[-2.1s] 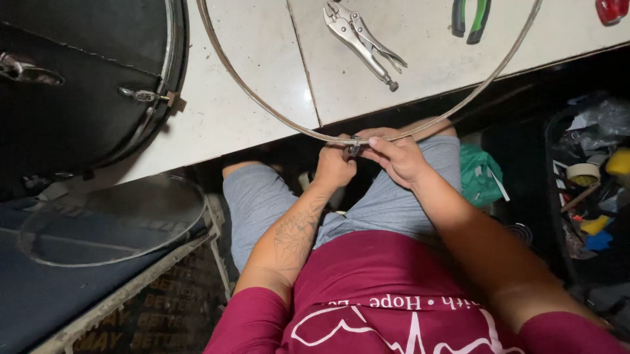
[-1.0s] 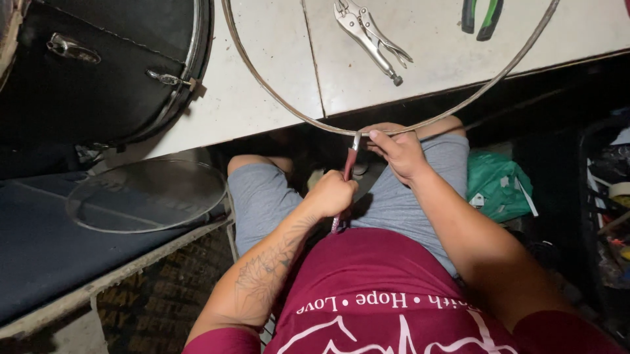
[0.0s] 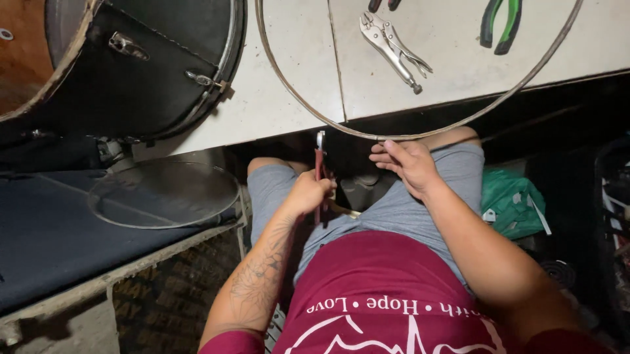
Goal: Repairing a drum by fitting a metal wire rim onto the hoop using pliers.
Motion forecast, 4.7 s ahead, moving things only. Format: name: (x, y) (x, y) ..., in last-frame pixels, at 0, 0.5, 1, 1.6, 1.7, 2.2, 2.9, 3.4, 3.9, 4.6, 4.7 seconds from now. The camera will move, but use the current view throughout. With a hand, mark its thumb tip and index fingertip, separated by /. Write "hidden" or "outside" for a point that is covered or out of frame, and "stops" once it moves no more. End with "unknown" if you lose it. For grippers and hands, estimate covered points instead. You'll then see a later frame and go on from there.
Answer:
maroon-handled slip-joint pliers: (319, 169) (338, 157) (341, 159) (343, 158) (339, 158) (321, 159) (300, 161) (346, 187) (336, 187) (348, 199) (350, 199)
silver locking pliers: (392, 48) (392, 48) (392, 48) (392, 48) (391, 49) (422, 75) (441, 198) (370, 189) (365, 186) (370, 179) (370, 178)
left hand: (337, 186)/(336, 187) (341, 172)/(341, 152) (343, 167)/(345, 150) (336, 171)/(339, 169) (331, 173)/(333, 171) (315, 177)/(322, 170) (316, 177)/(313, 166) (365, 219)/(357, 201) (357, 214)/(350, 201) (368, 208)/(357, 199) (368, 208)/(357, 201)
right hand: (387, 142)/(378, 143) (383, 141)/(376, 139) (403, 118)/(403, 123) (376, 62)/(391, 35) (380, 60)/(389, 34) (398, 96)/(419, 81) (417, 207)/(422, 192) (352, 193)/(359, 188) (351, 194)/(359, 192) (358, 183)/(361, 174) (359, 181)/(362, 173)

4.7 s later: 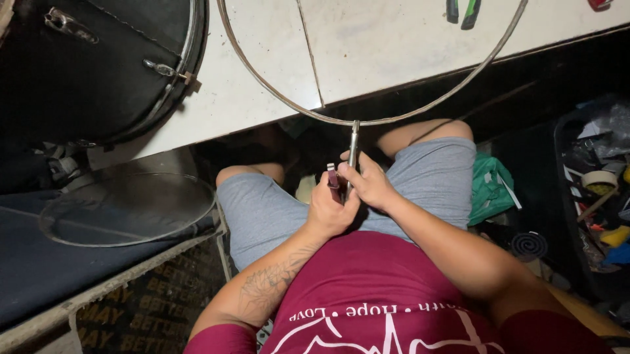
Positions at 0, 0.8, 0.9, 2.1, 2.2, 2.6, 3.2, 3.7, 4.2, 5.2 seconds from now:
maroon-handled slip-joint pliers: (334, 184) (338, 174) (329, 175) (239, 114) (229, 101) (220, 87) stops
left hand: (354, 189)/(342, 183) (359, 188)/(342, 177) (360, 193)/(337, 177) (261, 143)/(231, 122) (249, 126)/(218, 107) (255, 109)/(230, 103) (363, 219)/(351, 218) stops
right hand: (342, 163)/(343, 156) (347, 163)/(346, 153) (344, 164)/(344, 155) (341, 180)/(346, 181) (343, 179)/(348, 181) (342, 178)/(348, 181) (341, 180)/(346, 176) (343, 182)/(348, 178) (341, 185)/(347, 176) (343, 179)/(347, 174)

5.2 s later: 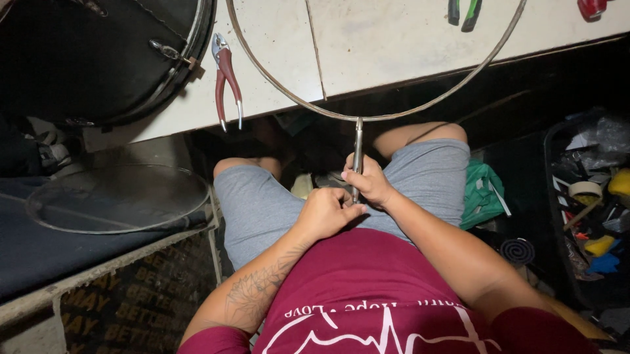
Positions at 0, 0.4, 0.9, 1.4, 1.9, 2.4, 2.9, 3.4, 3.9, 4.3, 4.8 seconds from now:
metal wire drum hoop: (359, 118) (359, 118) (359, 118) (359, 118) (359, 118) (359, 118) (359, 118) (359, 118) (359, 117) (366, 115) (380, 123)
silver locking pliers: (357, 160) (357, 161) (356, 160) (357, 160) (355, 160) (357, 160) (357, 159) (356, 160) (356, 158) (364, 165) (427, 167)
left hand: (363, 211)/(349, 211) (363, 212)/(347, 213) (359, 210)/(349, 214) (358, 209)/(354, 212) (357, 207)/(353, 215) (359, 209)/(355, 215) (367, 208)/(346, 207) (368, 207)/(356, 203) (375, 206)/(355, 205) (332, 181)/(325, 174) (309, 147)/(306, 144)
right hand: (343, 172)/(347, 168) (343, 173)/(346, 170) (343, 172)/(347, 169) (341, 173)/(345, 172) (339, 172)/(344, 170) (344, 172)/(345, 170) (338, 171)/(342, 172) (333, 174)/(338, 178) (338, 170)/(337, 160) (345, 177)/(350, 154) (412, 185)/(415, 183)

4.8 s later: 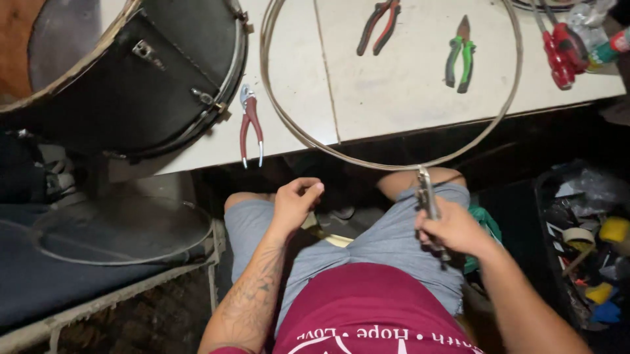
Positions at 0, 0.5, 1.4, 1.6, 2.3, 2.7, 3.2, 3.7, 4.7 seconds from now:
metal wire drum hoop: (389, 167) (373, 180) (390, 185) (388, 185) (364, 193) (350, 198) (348, 207) (352, 199) (401, 206)
silver locking pliers: (431, 208) (469, 192) (498, 175) (498, 174) (530, 164) (558, 127) (577, 118) (585, 95) (553, 74)
left hand: (322, 186)/(318, 183) (307, 163)/(312, 166) (312, 173)/(313, 172) (304, 169)/(305, 163) (312, 163)/(318, 164) (343, 187)/(344, 189) (352, 198)/(364, 205) (369, 192)/(380, 210) (323, 212)/(321, 217)
right hand: (418, 225)/(420, 223) (463, 208)/(456, 198) (493, 187)/(493, 170) (495, 185)/(493, 168) (524, 176)/(523, 159) (543, 135)/(556, 120) (564, 124)/(573, 111) (571, 99)/(584, 85) (479, 192)/(465, 191)

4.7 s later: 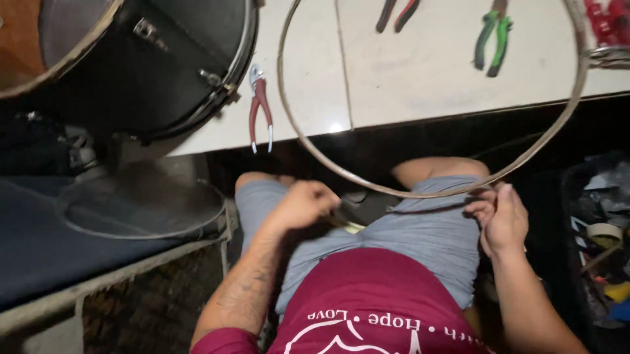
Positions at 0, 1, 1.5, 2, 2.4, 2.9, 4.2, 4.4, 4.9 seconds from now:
metal wire drum hoop: (418, 195) (384, 191) (377, 191) (380, 193) (383, 194) (395, 198) (390, 195) stops
maroon-handled slip-joint pliers: (260, 103) (260, 103) (260, 103) (260, 103) (260, 103) (260, 103) (333, 220) (340, 218) (340, 219)
left hand: (337, 200)/(334, 205) (315, 154)/(322, 146) (321, 159)/(324, 154) (324, 161)/(324, 159) (324, 159)/(323, 159) (324, 160)/(324, 159) (335, 245)/(343, 230) (342, 244)/(350, 225) (339, 248)/(343, 242)
right hand: (507, 186)/(491, 184) (398, 196)/(394, 192) (403, 198)/(402, 198) (403, 200)/(402, 199) (399, 198)/(396, 196) (386, 192)/(382, 197) stops

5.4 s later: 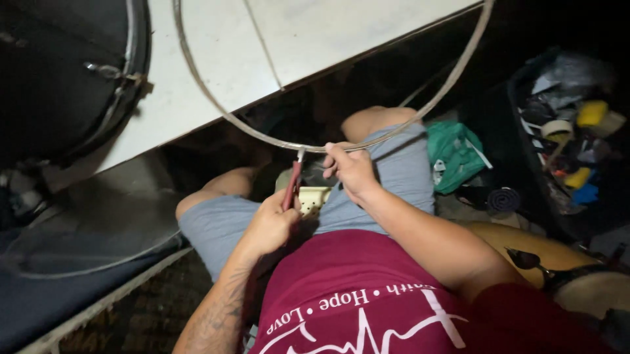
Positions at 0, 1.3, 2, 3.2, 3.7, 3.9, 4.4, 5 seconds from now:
metal wire drum hoop: (325, 149) (338, 147) (343, 147) (316, 165) (311, 179) (307, 175) (306, 155) (316, 139)
maroon-handled slip-joint pliers: (292, 185) (315, 191) (314, 191) (177, 104) (187, 121) (199, 135) (235, 156) (264, 154)
left hand: (297, 215)/(301, 210) (325, 219)/(326, 215) (328, 222)/(326, 221) (207, 110)/(194, 115) (212, 133)/(200, 138) (225, 144)/(214, 150) (265, 155)/(253, 167) (286, 156)/(286, 163)
right hand: (327, 146)/(326, 154) (367, 134)/(361, 138) (368, 135)/(361, 138) (373, 156)/(366, 158) (372, 169)/(363, 173) (400, 145)/(387, 149) (439, 54)/(440, 36) (454, 3)/(453, 2)

